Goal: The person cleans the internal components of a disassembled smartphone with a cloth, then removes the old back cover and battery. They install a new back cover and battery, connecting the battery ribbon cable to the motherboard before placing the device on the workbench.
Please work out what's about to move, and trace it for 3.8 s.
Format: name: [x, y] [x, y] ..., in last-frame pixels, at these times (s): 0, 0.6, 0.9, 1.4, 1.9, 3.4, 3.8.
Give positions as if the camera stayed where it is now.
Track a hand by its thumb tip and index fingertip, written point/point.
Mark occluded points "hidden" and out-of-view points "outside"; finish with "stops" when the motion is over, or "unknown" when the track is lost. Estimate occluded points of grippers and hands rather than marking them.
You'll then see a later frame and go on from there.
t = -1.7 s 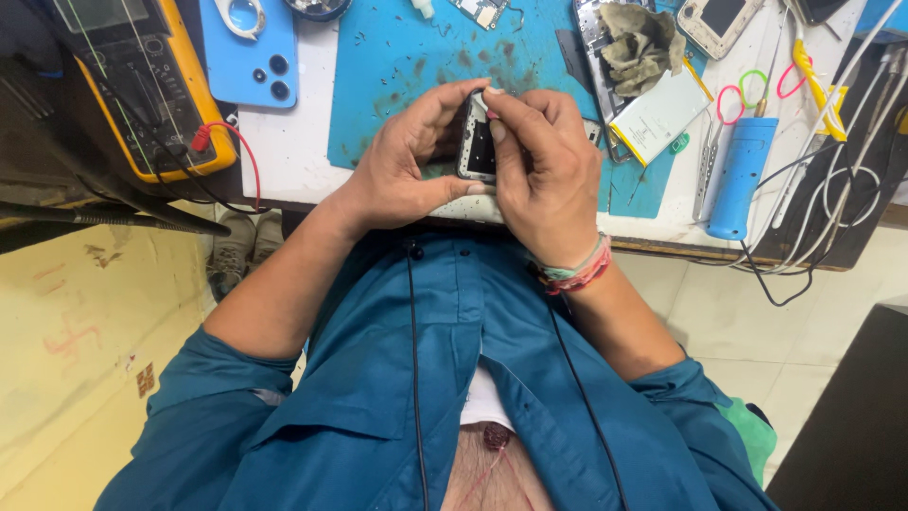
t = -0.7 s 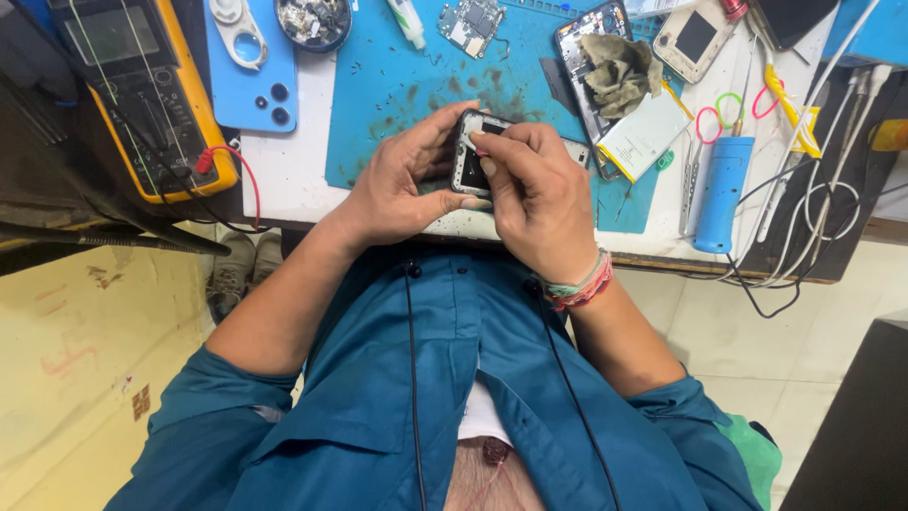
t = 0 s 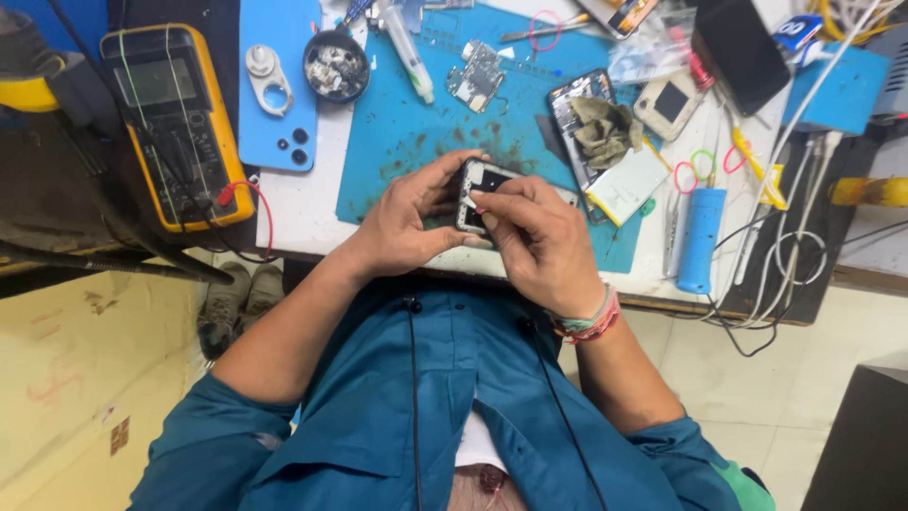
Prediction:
smartphone chassis with motherboard: [505, 202] [534, 208] [537, 211] [537, 208] [538, 209] [505, 207] [501, 211]
right hand: [491, 218]/[479, 200] [487, 231]/[468, 207] stops

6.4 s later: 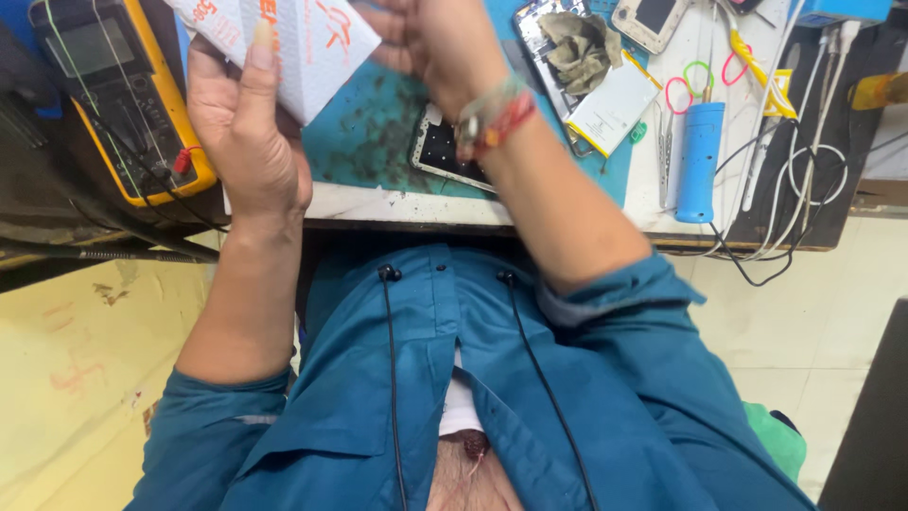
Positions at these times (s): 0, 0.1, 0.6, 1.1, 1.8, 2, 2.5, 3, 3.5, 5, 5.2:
orange-backed replacement screen: hidden hidden [389, 85] [435, 106] [474, 98] [500, 96] [513, 143] [486, 104] [477, 113] [462, 150] [460, 147]
white and orange packaging sleeve: [284, 35] [274, 36] [262, 46] [225, 42] [391, 112] [351, 77] [260, 22] [260, 22] [260, 22] hidden hidden
small black connector cover: hidden hidden hidden hidden [529, 93] [556, 100] [543, 100] [479, 70] [471, 82] [450, 110] [448, 110]
left hand: [263, 44]/[250, 15] [276, 42]/[252, 16] [264, 46]/[227, 5] [117, 8]/outside [391, 86]/[403, 62] [298, 32]/[319, 28] [466, 162]/[493, 108] [466, 161]/[486, 131] [458, 166]/[480, 137] [448, 155]/[471, 148] [451, 168]/[466, 126]
right hand: outside outside/[337, 9] [411, 49]/[361, 34] [507, 168]/[486, 163] [579, 124]/[551, 101] [577, 115]/[577, 114] [570, 96]/[568, 72] [498, 154]/[511, 133] [483, 154]/[493, 145] [634, 94]/[650, 72] [595, 97]/[611, 78]

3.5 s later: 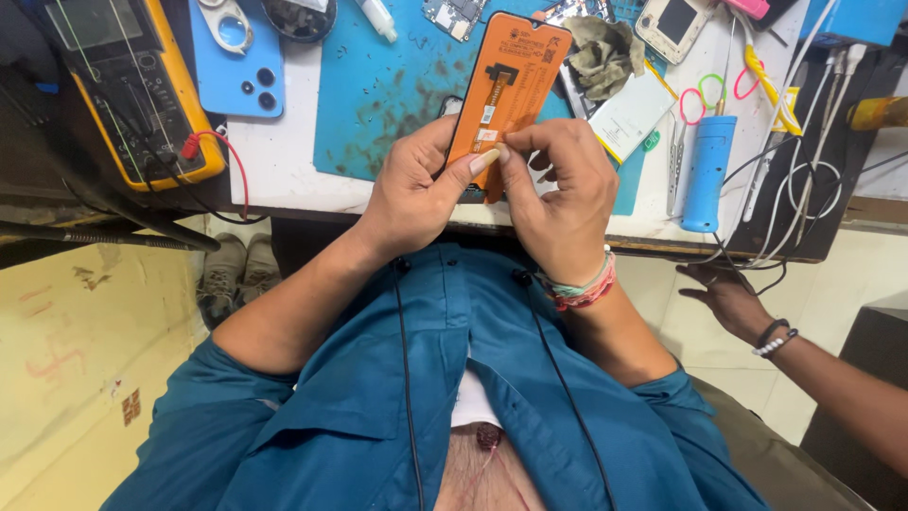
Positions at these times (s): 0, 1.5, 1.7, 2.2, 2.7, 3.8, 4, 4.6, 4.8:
orange-backed replacement screen: [504, 105] [487, 142] [486, 139] [500, 147] [507, 141] [516, 145] [522, 144] [460, 133] [454, 130]
small black connector cover: [501, 74] [474, 102] [474, 102] [502, 127] [510, 130] hidden hidden [691, 77] [691, 76]
left hand: [482, 158]/[504, 130] [473, 146]/[495, 141] [476, 159]/[494, 118] [483, 181]/[492, 120] [487, 179]/[499, 117] [493, 175]/[503, 127] [489, 175]/[503, 120] [453, 150]/[466, 108] [453, 144]/[464, 102]
right hand: [507, 147]/[519, 138] [655, 96]/[672, 75] [620, 95]/[638, 77] [500, 134]/[511, 119] [518, 145]/[536, 125] [518, 154]/[538, 154] [507, 185]/[528, 183] [707, 81]/[721, 71] [779, 96]/[818, 75]

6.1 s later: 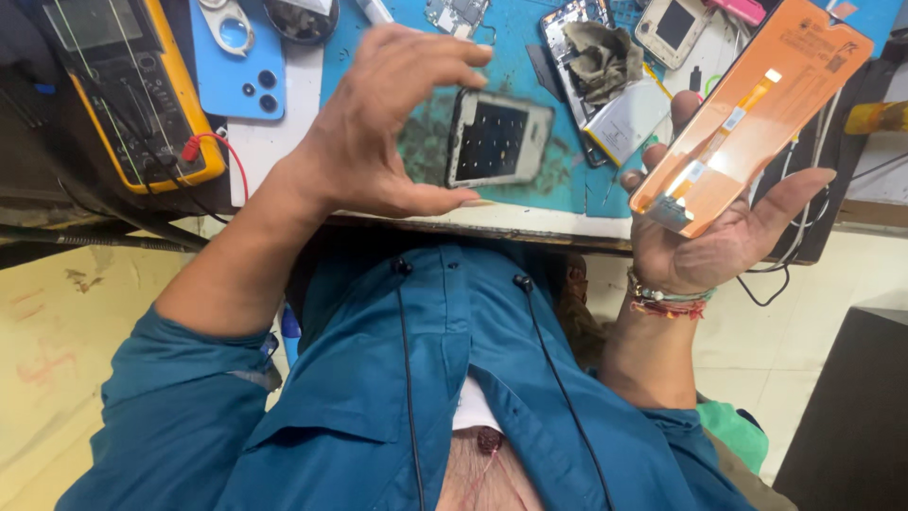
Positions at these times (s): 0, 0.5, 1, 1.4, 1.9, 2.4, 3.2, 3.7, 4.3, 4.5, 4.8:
smartphone chassis with motherboard: [499, 139] [468, 108] [390, 105] [405, 132] [414, 141] [427, 139] [416, 120] [421, 118] [425, 121] [445, 118] [456, 120]
orange-backed replacement screen: [752, 116] [741, 117] [588, 132] [595, 127] [556, 143] [523, 150] [425, 114] [428, 113] [433, 117] [454, 113] [463, 115]
left hand: [464, 200]/[466, 95] [439, 135]/[469, 31] [303, 95]/[394, 17] [372, 155]/[420, 23] [406, 178]/[438, 34] [424, 193]/[462, 48] [344, 83]/[423, 39] [320, 72]/[390, 39] [334, 81]/[398, 35] [377, 69]/[405, 54] [397, 78]/[409, 57]
right hand: [827, 187]/[744, 99] [730, 185]/[694, 106] [569, 215]/[613, 121] [566, 218]/[617, 124] [523, 220]/[589, 123] [482, 228]/[540, 142] [442, 203]/[476, 146] [497, 170]/[480, 165] [507, 177]/[486, 178] [527, 173]/[510, 179] [539, 168]/[520, 163]

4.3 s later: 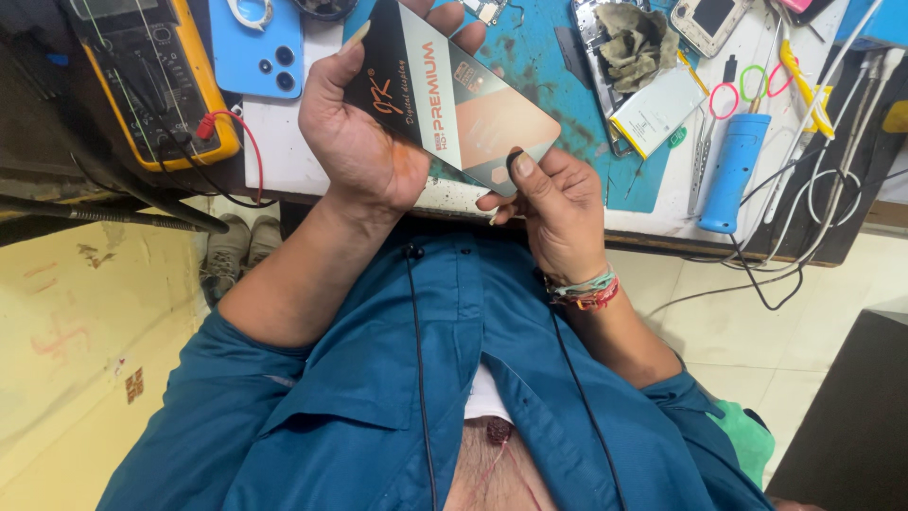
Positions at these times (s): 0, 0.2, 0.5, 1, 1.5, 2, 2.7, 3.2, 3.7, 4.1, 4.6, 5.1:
smartphone chassis with motherboard: [454, 97] [476, 93] [485, 96] [470, 69] [495, 96] [511, 121] [511, 141] [508, 143] [526, 147] stops
orange-backed replacement screen: [454, 94] [476, 91] [485, 93] hidden hidden hidden hidden hidden hidden hidden hidden hidden
left hand: [351, 52]/[422, 3] [398, 40]/[428, 24] [418, 50]/[432, 28] [468, 65]/[486, 18] [486, 98]/[489, 40] [495, 122]/[511, 73] [506, 145]/[530, 87] [508, 136]/[535, 96] [513, 137]/[538, 108] [521, 141]/[539, 100] [520, 145]/[536, 96] [520, 150]/[535, 102]
right hand: [527, 161]/[505, 161] [549, 157]/[529, 163] [561, 152]/[541, 147] [522, 169]/[524, 131] [532, 174]/[516, 149] [538, 149]/[565, 102] [533, 109]/[545, 103] [528, 111]/[540, 100] [548, 121]/[600, 58] [548, 115]/[594, 67] [541, 120]/[596, 74] [540, 115]/[588, 62]

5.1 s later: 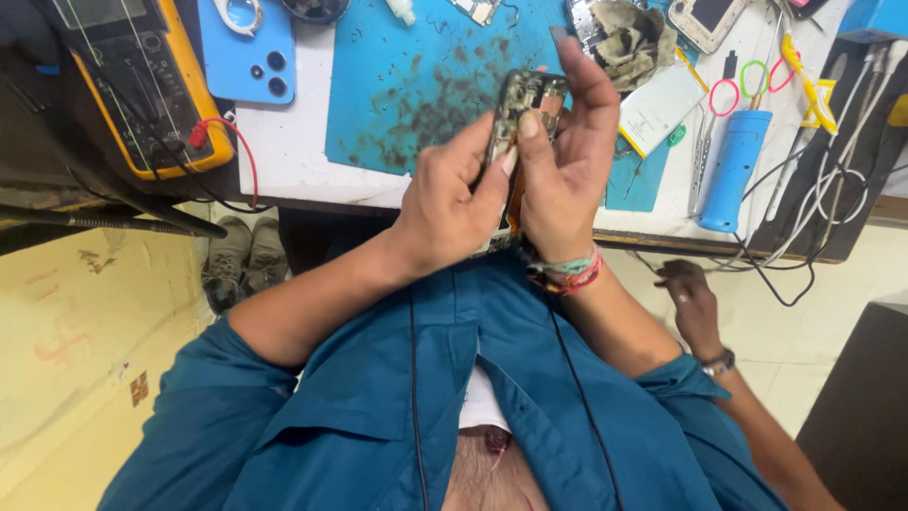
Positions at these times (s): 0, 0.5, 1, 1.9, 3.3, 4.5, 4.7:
smartphone chassis with motherboard: [521, 156] [505, 160] [508, 158] [490, 148] [485, 117] stops
white phone battery: [661, 105] [661, 105] [661, 105] [657, 114] [563, 129] [496, 128] [496, 129]
left hand: [509, 162]/[522, 114] [480, 147]/[499, 100] [481, 144]/[503, 103] [486, 150]/[500, 121] [467, 160]/[480, 90] [473, 139]/[480, 97] [475, 135]/[483, 97]
right hand: [527, 126]/[574, 72] [538, 120]/[579, 69] [538, 121]/[572, 75] [604, 114]/[705, 84] [565, 164]/[584, 123] [475, 174]/[488, 131] [473, 183]/[491, 129]

